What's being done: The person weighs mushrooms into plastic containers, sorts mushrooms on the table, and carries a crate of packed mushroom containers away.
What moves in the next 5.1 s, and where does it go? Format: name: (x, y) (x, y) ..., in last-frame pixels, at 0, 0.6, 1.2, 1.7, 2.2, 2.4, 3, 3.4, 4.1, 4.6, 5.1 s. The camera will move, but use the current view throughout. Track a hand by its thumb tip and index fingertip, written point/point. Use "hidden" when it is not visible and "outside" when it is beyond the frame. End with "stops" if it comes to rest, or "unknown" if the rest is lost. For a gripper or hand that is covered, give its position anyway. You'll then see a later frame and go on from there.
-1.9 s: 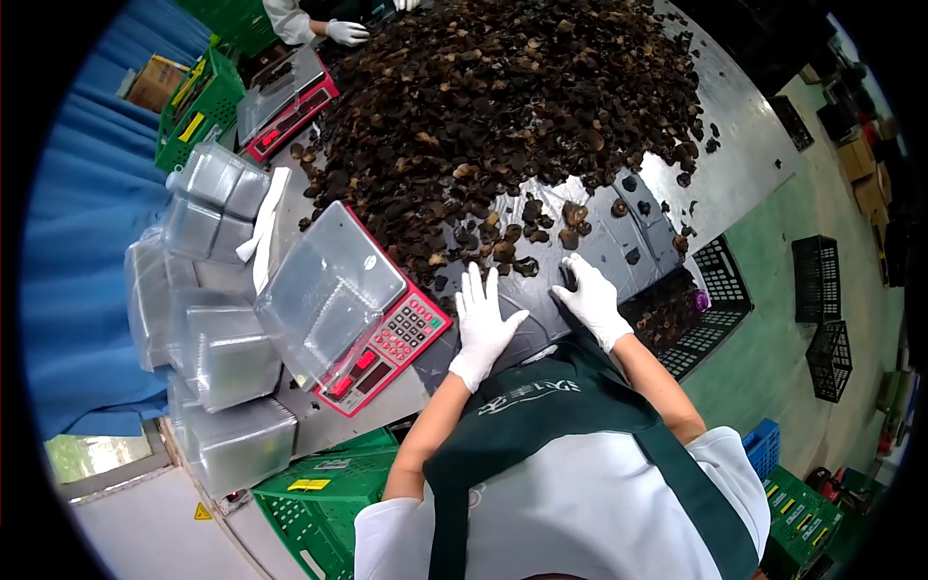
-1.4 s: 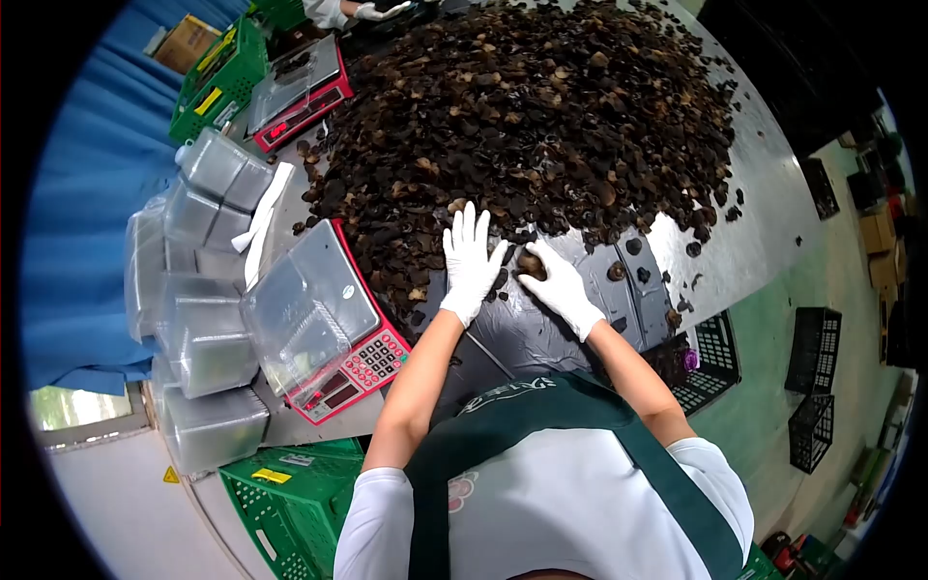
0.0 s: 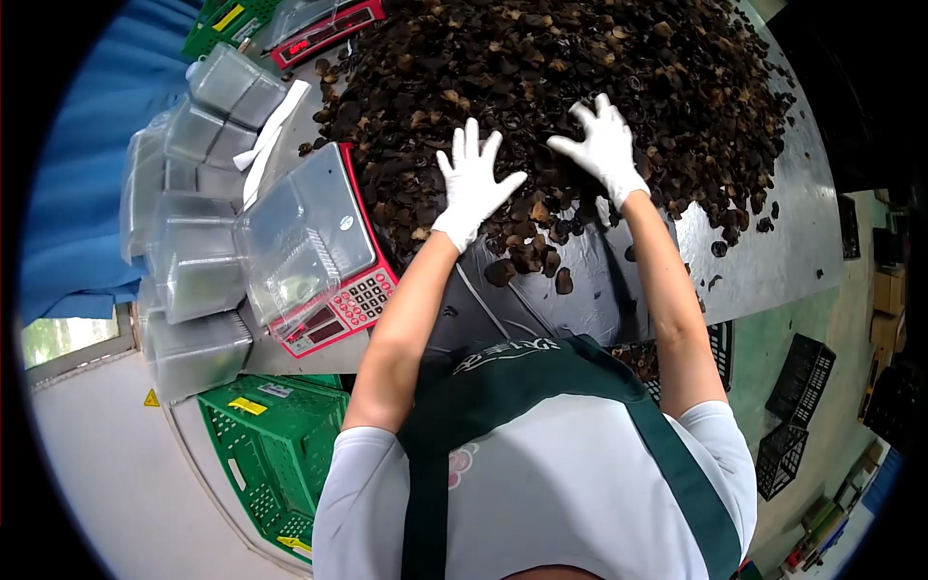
handful of dark mushrooms: hidden hidden hidden hidden hidden (522, 304) (499, 300) (497, 310) (428, 277) (296, 256) (297, 258)
left hand: (519, 178)/(495, 137) (493, 270)/(489, 246) (464, 296)/(465, 269) (465, 328)/(468, 324) (491, 331)/(489, 308) (469, 336)/(471, 313) (485, 335)/(470, 269) (491, 314)/(504, 280) (443, 271)/(422, 243) (303, 255)/(285, 237) (373, 287)/(332, 247)
right hand: (554, 141)/(578, 108) (572, 270)/(576, 250) (586, 290)/(595, 274) (557, 328)/(565, 319) (564, 339)/(563, 312) (585, 337)/(596, 290) (532, 327)/(528, 272) (510, 313)/(490, 266) (585, 339)/(591, 295) (507, 274)/(514, 225) (536, 321)/(537, 261)

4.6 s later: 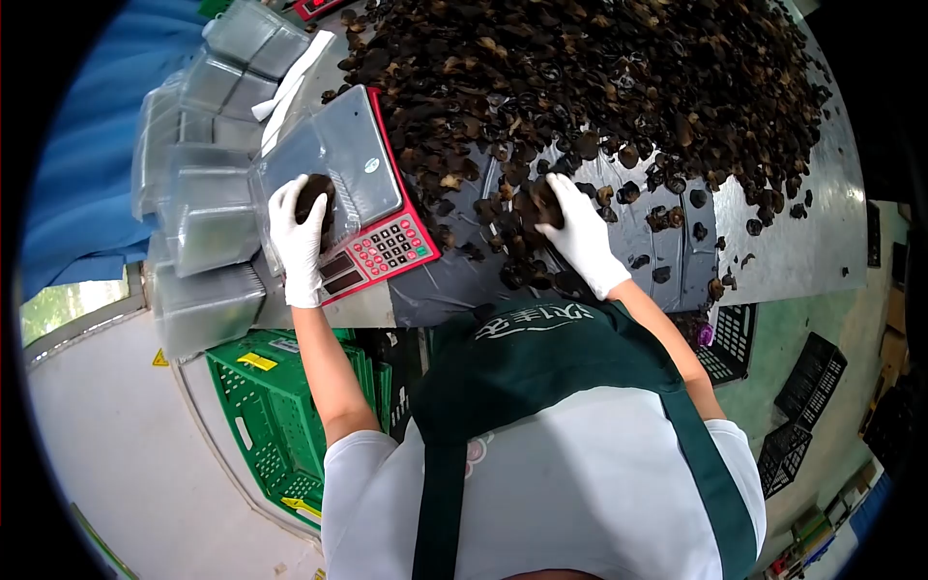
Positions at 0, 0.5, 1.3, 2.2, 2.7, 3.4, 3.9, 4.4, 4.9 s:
handful of dark mushrooms: hidden (525, 258) (538, 242) (280, 195) (303, 188) stops
handful of dark mushrooms: hidden hidden hidden (500, 236) (500, 236) (516, 229) (523, 226) (531, 192) (508, 228)
left hand: (323, 198)/(304, 179) (399, 228)/(357, 182) (544, 263)/(552, 216) (285, 187)/(271, 182) (364, 186)/(345, 164) (510, 209)/(507, 188) (533, 267)/(513, 200) (541, 209)/(532, 183) (505, 201)/(511, 188)
right hand: (541, 228)/(551, 176) (569, 279)/(575, 214) (551, 263)/(548, 222) (543, 205)/(547, 201) (528, 165)/(510, 152) (678, 274)/(678, 250) (569, 262)/(564, 247) (566, 171)/(566, 148) (570, 234)/(577, 220)

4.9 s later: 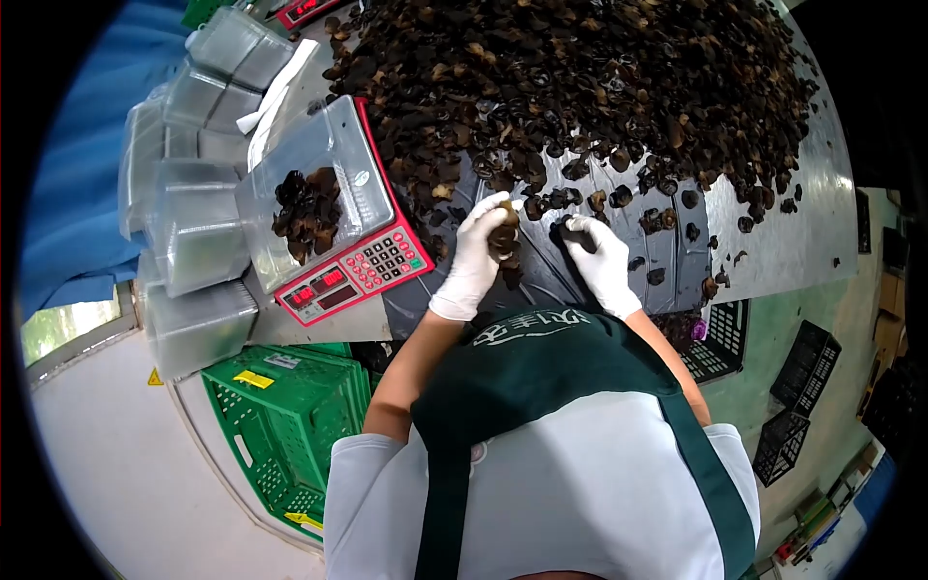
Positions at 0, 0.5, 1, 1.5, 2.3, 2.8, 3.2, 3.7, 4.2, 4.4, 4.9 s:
handful of dark mushrooms: (503, 238) (498, 237) (501, 228) (505, 233) (501, 230) (285, 215) (288, 222) (288, 222) hidden hidden hidden
left hand: (499, 211)/(505, 197) (470, 210)/(507, 193) (476, 202)/(505, 189) (487, 206)/(516, 199) (476, 203)/(511, 200) (286, 205)/(273, 198) (399, 162)/(368, 137) (535, 223)/(529, 189) (540, 151)/(513, 107) (557, 191)/(549, 153) (514, 241)/(494, 195)
right hand: (565, 241)/(571, 227) (569, 215)/(579, 192) (530, 228)/(529, 199) (514, 261)/(509, 239) (616, 238)/(605, 236) (655, 235)/(655, 229) (513, 138)/(520, 98) (631, 162)/(645, 135) (584, 147)/(607, 116) (582, 184)/(586, 155) (635, 217)/(654, 185)

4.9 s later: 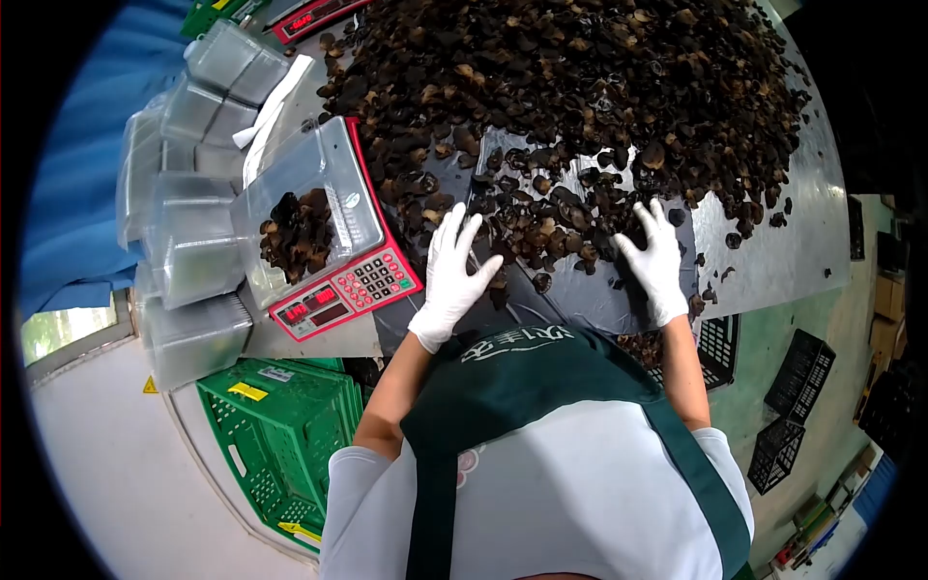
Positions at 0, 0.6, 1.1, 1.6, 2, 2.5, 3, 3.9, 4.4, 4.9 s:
clear plastic container: (291, 245) (291, 245) (291, 245) (291, 245) (291, 245) (291, 245) (291, 245) (291, 243) (304, 234) (323, 233)
small handful of dark mushrooms: hidden hidden (517, 240) (515, 265) (512, 263) (514, 257) (483, 247) hidden hidden hidden
left hand: (500, 263)/(481, 218) (534, 261)/(537, 228) (512, 235)/(510, 211) (516, 248)/(527, 237) (510, 246)/(520, 233) (510, 238)/(524, 225) (475, 234)/(488, 214) (221, 282)/(212, 276) (260, 283)/(250, 273) (289, 282)/(271, 265)
right hand: (620, 237)/(639, 205) (597, 245)/(609, 215) (638, 169)/(647, 161) (622, 178)/(627, 165) (586, 152)/(592, 147) (593, 114)/(593, 107) (529, 221)/(519, 201) (524, 210)/(519, 195) (425, 228)/(417, 210) (471, 179)/(477, 174)

